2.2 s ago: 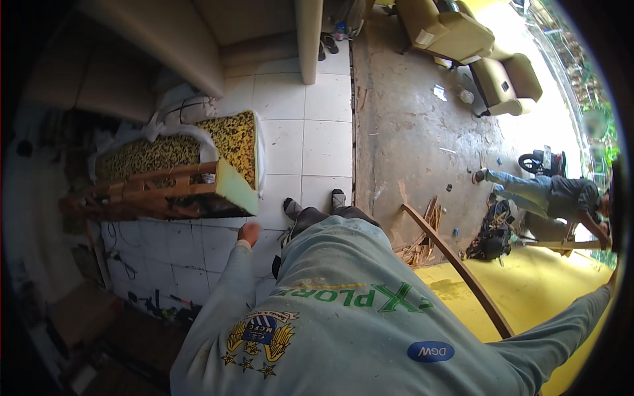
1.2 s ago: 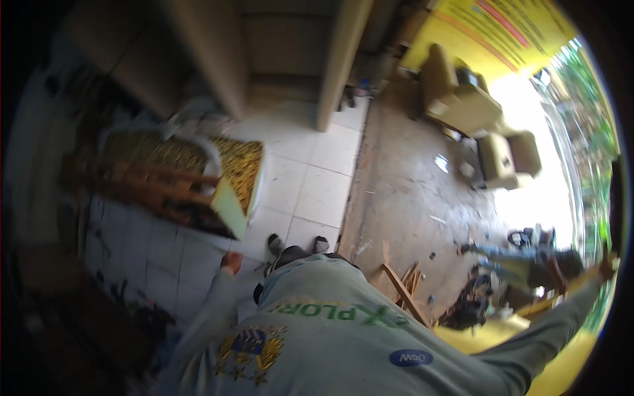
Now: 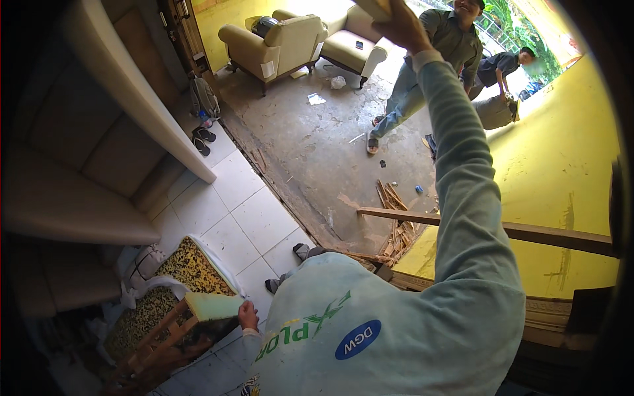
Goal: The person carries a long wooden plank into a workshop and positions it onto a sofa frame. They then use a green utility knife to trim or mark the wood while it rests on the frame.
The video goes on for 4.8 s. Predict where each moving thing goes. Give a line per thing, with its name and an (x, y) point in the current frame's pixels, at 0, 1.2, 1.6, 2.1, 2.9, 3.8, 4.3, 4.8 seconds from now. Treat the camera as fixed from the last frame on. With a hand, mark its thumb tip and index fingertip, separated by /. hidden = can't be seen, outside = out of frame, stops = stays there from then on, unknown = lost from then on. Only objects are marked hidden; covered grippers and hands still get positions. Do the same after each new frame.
long pale wooden plank: (374, 9) (202, 348) (192, 392) (178, 381) (180, 379) (173, 367) (150, 378) (145, 383)
left hand: (248, 301)/(246, 300) (199, 363)/(202, 330) outside/(190, 370) (252, 290)/(250, 283) (183, 360)/(186, 348) (195, 365)/(189, 344) (163, 379)/(153, 358) (160, 374)/(156, 356)
right hand: (370, 23)/(383, 0) (310, 198)/(322, 196) (289, 232)/(305, 222) (204, 320)/(226, 314) (320, 247)/(298, 229) (320, 249)/(315, 233) (261, 301)/(250, 279) (201, 338)/(221, 336)

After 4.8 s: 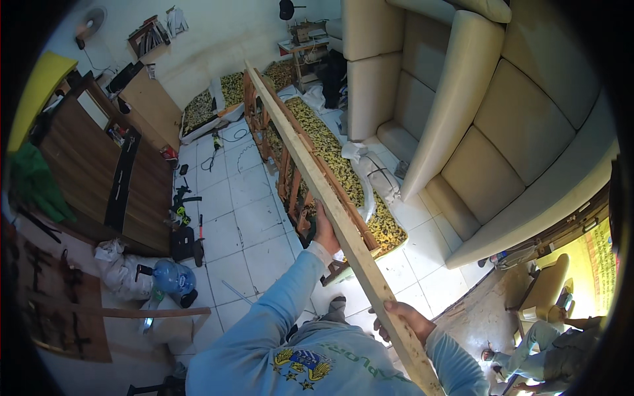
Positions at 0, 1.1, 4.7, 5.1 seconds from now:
long pale wooden plank: (317, 183) (333, 204) (374, 253) (340, 200)
left hand: (317, 201)/(340, 206) (341, 216)/(344, 214) (304, 197)/(338, 200) (325, 197)/(353, 199)
right hand: (389, 304)/(375, 315) (390, 346)/(406, 309) unknown

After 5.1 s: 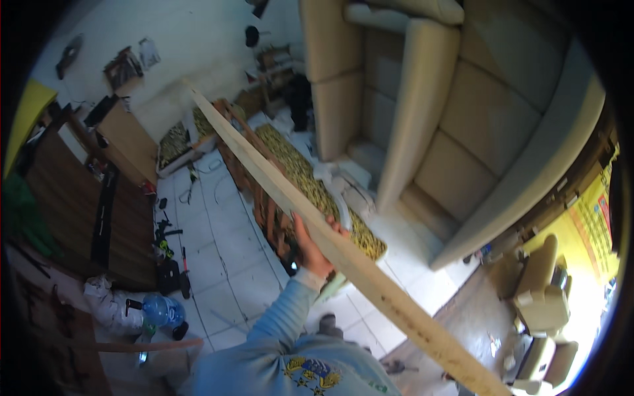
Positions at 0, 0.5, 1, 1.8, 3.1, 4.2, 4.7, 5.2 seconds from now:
long pale wooden plank: (309, 218) (279, 189) (254, 180) (261, 178) (315, 269) (249, 251) (218, 172) (253, 149)
left hand: (294, 216)/(322, 215) (290, 211)/(312, 208) (268, 202)/(279, 191) (262, 184)/(260, 171) (292, 136)/(297, 146) (238, 89)/(243, 98) (216, 120)/(229, 121) (212, 160)/(222, 153)
right hand: outside (446, 386)/(463, 378) (397, 369)/(409, 362) (333, 350)/(344, 338) (333, 337)/(334, 336) (264, 312)/(266, 313) (225, 328)/(231, 331) (213, 322)/(219, 326)

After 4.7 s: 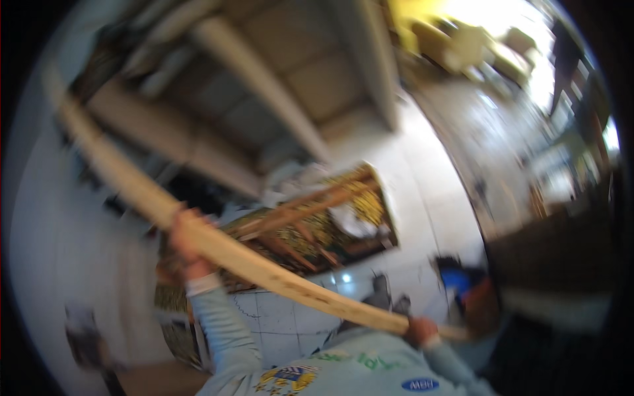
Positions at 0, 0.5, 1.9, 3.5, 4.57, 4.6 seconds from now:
long pale wooden plank: (228, 254) (223, 215) (295, 304) (214, 299) (225, 274) (224, 276)
left hand: (174, 218)/(184, 206) (214, 231)/(211, 224) (194, 190)/(210, 188) (170, 249)/(181, 238) (186, 306)/(192, 293) (183, 307)/(190, 294)
right hand: (406, 333)/(411, 327) (394, 350)/(400, 344) (349, 350)/(352, 348) (266, 371)/(270, 370) (237, 367)/(241, 367) (236, 366)/(241, 367)

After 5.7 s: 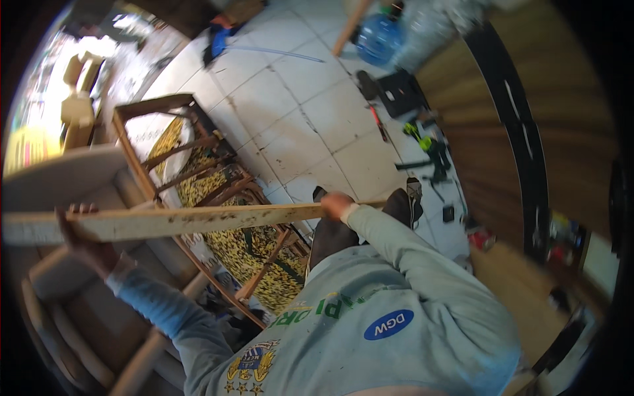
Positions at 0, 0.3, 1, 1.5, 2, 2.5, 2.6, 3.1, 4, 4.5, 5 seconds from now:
long pale wooden plank: (183, 221) (170, 208) (154, 155) (126, 163) (164, 253) (248, 304) (236, 303) (152, 232) (243, 306) (199, 283) (164, 265)
left hand: (60, 212)/(66, 207) (87, 191)/(88, 192) (159, 133)/(147, 155) (154, 144)/(141, 164) (185, 247)/(179, 271) (297, 275)/(294, 296) (308, 274)/(306, 293) (356, 287)/(357, 304) (311, 333)/(332, 361) (252, 331)/(263, 319) (195, 308)/(173, 291)
right hand: (330, 210)/(328, 206) (333, 196)/(319, 181) (208, 173)/(180, 154) (84, 137)/(90, 159) (64, 234)/(76, 248) (66, 281)/(74, 292) (71, 273)/(81, 286) (160, 287)/(176, 288) (127, 230)/(141, 233) (128, 216)/(138, 219) (117, 144)/(123, 159)

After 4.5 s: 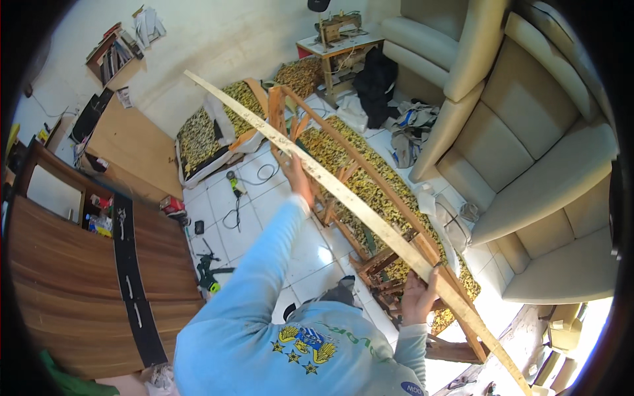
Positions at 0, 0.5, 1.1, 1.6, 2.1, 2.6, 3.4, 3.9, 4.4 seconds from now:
long pale wooden plank: (352, 203) (395, 219) (448, 274) (444, 260) (439, 244) (436, 244) (428, 232) (418, 234) (413, 238)
left hand: (298, 159)/(303, 163) (353, 177)/(381, 192) (345, 170)/(375, 161) (319, 148)/(336, 143) (354, 161)/(361, 161) (344, 162)/(361, 154) (412, 200)/(415, 203) (455, 270)/(456, 273) (467, 298)/(460, 302)
right hand: (438, 273)/(432, 266) (463, 339)/(464, 319) (516, 364)/(513, 343) (512, 381)/(544, 347) (529, 349)/(531, 331) (518, 355)/(523, 336) (496, 364)/(493, 354) (502, 378)/(499, 372) (501, 374)/(495, 371)

